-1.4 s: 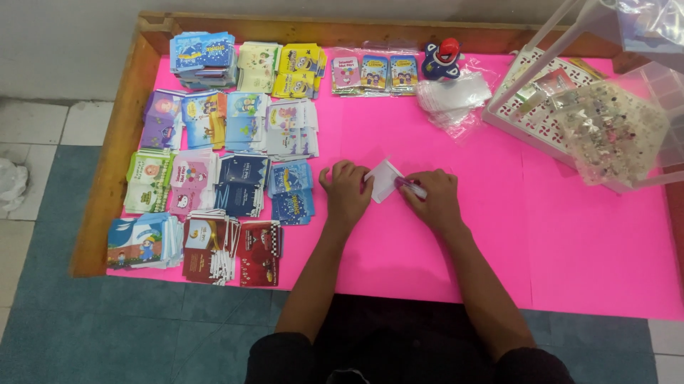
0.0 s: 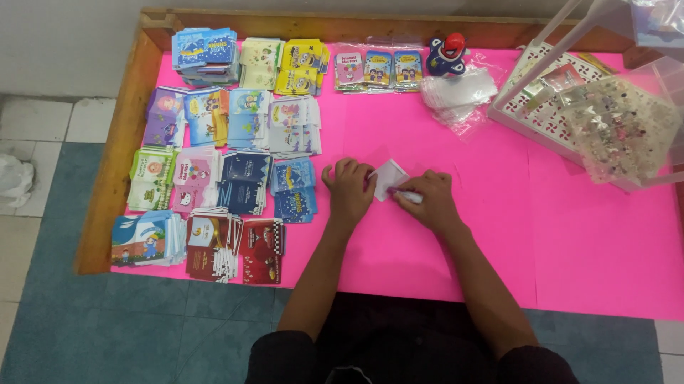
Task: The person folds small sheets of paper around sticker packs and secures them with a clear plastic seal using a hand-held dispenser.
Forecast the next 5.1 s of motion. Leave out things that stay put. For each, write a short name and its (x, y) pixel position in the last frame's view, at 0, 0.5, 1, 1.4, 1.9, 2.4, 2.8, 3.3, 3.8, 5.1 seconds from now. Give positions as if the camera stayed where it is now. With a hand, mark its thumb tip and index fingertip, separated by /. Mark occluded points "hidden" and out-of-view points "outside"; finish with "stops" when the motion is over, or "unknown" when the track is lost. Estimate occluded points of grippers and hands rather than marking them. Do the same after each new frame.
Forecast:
purple glue stick: (405, 195) (407, 170) (409, 190) (419, 179) (448, 160) (517, 161) (511, 159) stops
left hand: (374, 175)/(371, 173) (374, 178)/(372, 174) (374, 177)/(372, 173) (373, 176)/(372, 174) (373, 179)/(371, 172) (389, 189)/(385, 181) (388, 187)/(390, 182) (389, 189)/(387, 176) (390, 195)/(391, 191) (401, 185)/(393, 195)
right hand: (393, 198)/(400, 189) (396, 170)/(405, 162) (397, 191)/(404, 184) (410, 180)/(417, 175) (440, 164)/(447, 151) (502, 164)/(514, 152) (484, 161)/(508, 146) (399, 190)/(396, 172) (402, 195)/(403, 172) (410, 184)/(410, 180)

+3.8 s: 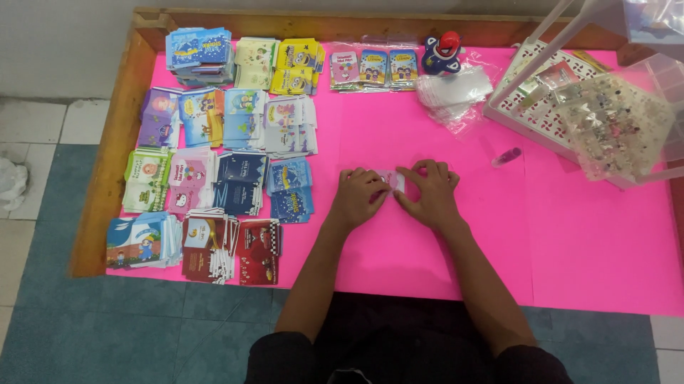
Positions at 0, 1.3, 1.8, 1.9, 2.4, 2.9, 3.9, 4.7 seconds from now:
clear plastic sleeve: hidden hidden hidden hidden (448, 100) (443, 108) (394, 162) (391, 169)
left hand: (386, 195)/(387, 190) (397, 184)/(389, 194) (388, 178)/(382, 184) (389, 178)/(383, 184) (388, 178)/(381, 183) (388, 179)/(382, 183) (392, 182)/(389, 176) (374, 170)/(380, 162)
right hand: (398, 194)/(399, 172) (406, 183)/(406, 179) (436, 132)/(441, 116) (441, 117)/(444, 99) (439, 105)/(441, 103) (439, 108)/(442, 106) (400, 176)/(406, 166) (400, 183)/(403, 180)

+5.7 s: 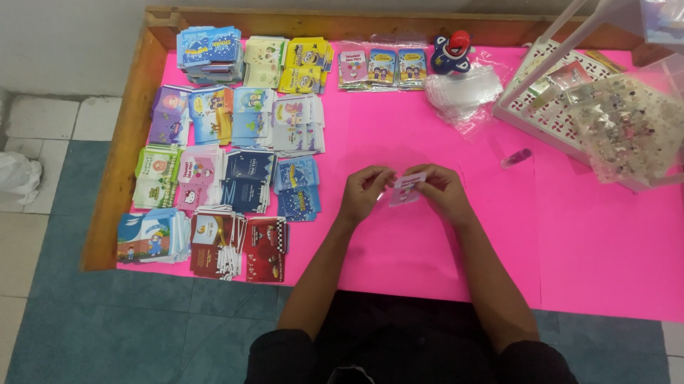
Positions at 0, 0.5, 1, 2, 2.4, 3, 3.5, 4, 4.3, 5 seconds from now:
pink Hello Kitty paper envelope: (407, 189) (416, 168) (405, 172) (401, 186) (393, 174) (400, 135) (389, 63) (380, 59) stops
clear plastic sleeve: (393, 186) (403, 186) (404, 182) (403, 178) (394, 167) (401, 130) (389, 59) (380, 55) stops
left hand: (388, 173)/(393, 171) (403, 183)/(401, 179) (400, 182)/(400, 180) (394, 178)/(394, 173) (382, 168)/(383, 165) (370, 161)/(375, 159) (373, 163)/(380, 164) (375, 163)/(381, 165) (382, 167)/(387, 168) (350, 161)/(352, 155)
right hand: (412, 185)/(416, 185) (425, 168)/(428, 173) (406, 177)/(411, 177) (411, 178)/(419, 152) (404, 185)/(413, 164) (410, 153)/(412, 143) (389, 84)/(395, 74) (375, 99)/(377, 78) (388, 152)/(385, 136) (399, 180)/(394, 172)

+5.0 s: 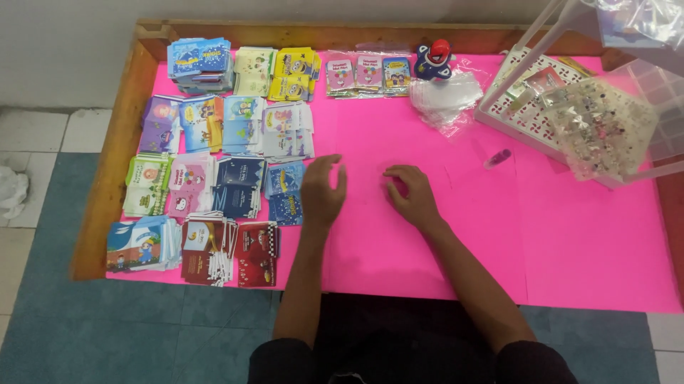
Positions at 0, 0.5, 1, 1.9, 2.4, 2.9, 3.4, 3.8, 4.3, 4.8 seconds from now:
pink Hello Kitty paper envelope: (186, 188) (188, 184) (170, 164) (386, 161) stops
left hand: (340, 164)/(342, 157) (192, 188)/(170, 190) (160, 163)/(155, 163) (385, 185)/(383, 182) (380, 184)/(378, 178) (371, 183)/(375, 176) (385, 191)/(396, 187) (385, 190)/(396, 187) (372, 190)/(383, 188) (372, 190)/(383, 188)
right hand: (389, 182)/(384, 174) (387, 181)/(382, 173) (389, 181)/(386, 174) (394, 184)/(394, 181) (392, 182)/(395, 176) (412, 179)/(409, 169) (406, 184)/(406, 180) (406, 184)/(405, 169) stops

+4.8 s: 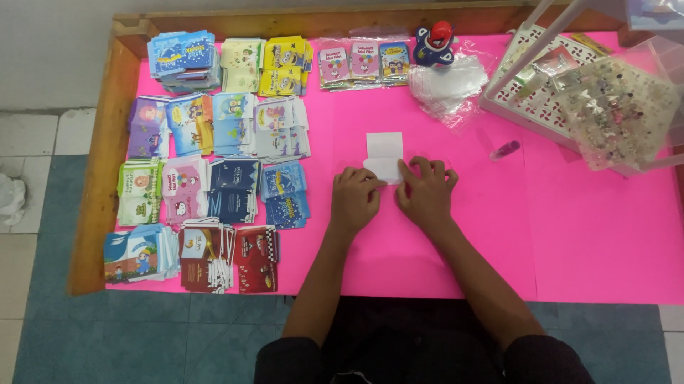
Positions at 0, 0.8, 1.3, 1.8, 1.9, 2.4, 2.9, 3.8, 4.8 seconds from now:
pink Hello Kitty paper envelope: (385, 159) (387, 159) (387, 158) (387, 158) (387, 157) (387, 157) (387, 157) (386, 158) (373, 175)
left hand: (371, 190)/(383, 187) (379, 190)/(386, 185) (379, 191)/(387, 184) (379, 191)/(386, 184) (379, 191)/(386, 185) (378, 192)/(386, 185) (374, 193)/(386, 184) (372, 191)/(386, 184) (367, 178)/(339, 149)
right hand: (406, 185)/(401, 165) (407, 184)/(406, 165) (404, 187)/(404, 162) (406, 186)/(407, 158) (400, 186)/(404, 163) (386, 190)/(405, 161) (383, 194)/(404, 161) (382, 195)/(403, 162) (487, 155)/(518, 147)

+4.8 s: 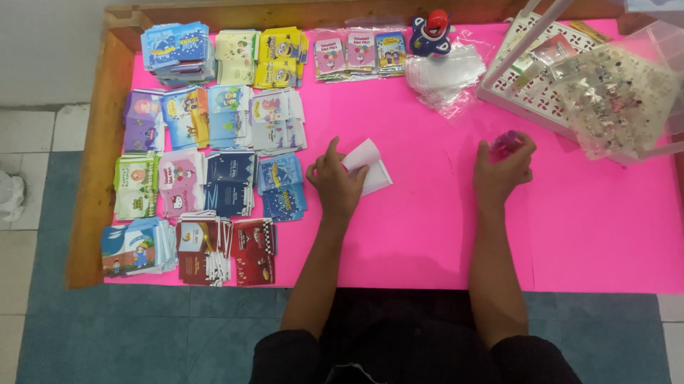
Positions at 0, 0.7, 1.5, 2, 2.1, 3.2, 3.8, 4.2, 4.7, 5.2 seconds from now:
purple glue stick: (504, 144) (406, 180) (403, 182) (402, 185) (392, 196) (405, 176) (405, 183) (398, 187) (421, 160) (496, 150)
pink Hello Kitty paper envelope: (369, 167) (371, 171) (371, 171) (372, 171) (372, 171) (370, 171) (370, 170) (369, 171) (371, 172) (384, 182)
left hand: (363, 170)/(335, 141) (363, 167)/(353, 165) (362, 171)/(354, 166) (362, 171)/(353, 165) (361, 170)/(353, 165) (359, 168)/(352, 165) (358, 167)/(351, 165) (358, 166)/(351, 166) (369, 170)/(353, 162) (387, 186)/(379, 177)
right hand: (483, 146)/(514, 137) (395, 182)/(401, 171) (393, 184)/(401, 176) (391, 187)/(399, 180) (384, 201)/(389, 192) (392, 178)/(400, 170) (391, 185)/(401, 178) (384, 189)/(392, 183) (415, 166)/(417, 150) (483, 151)/(493, 138)

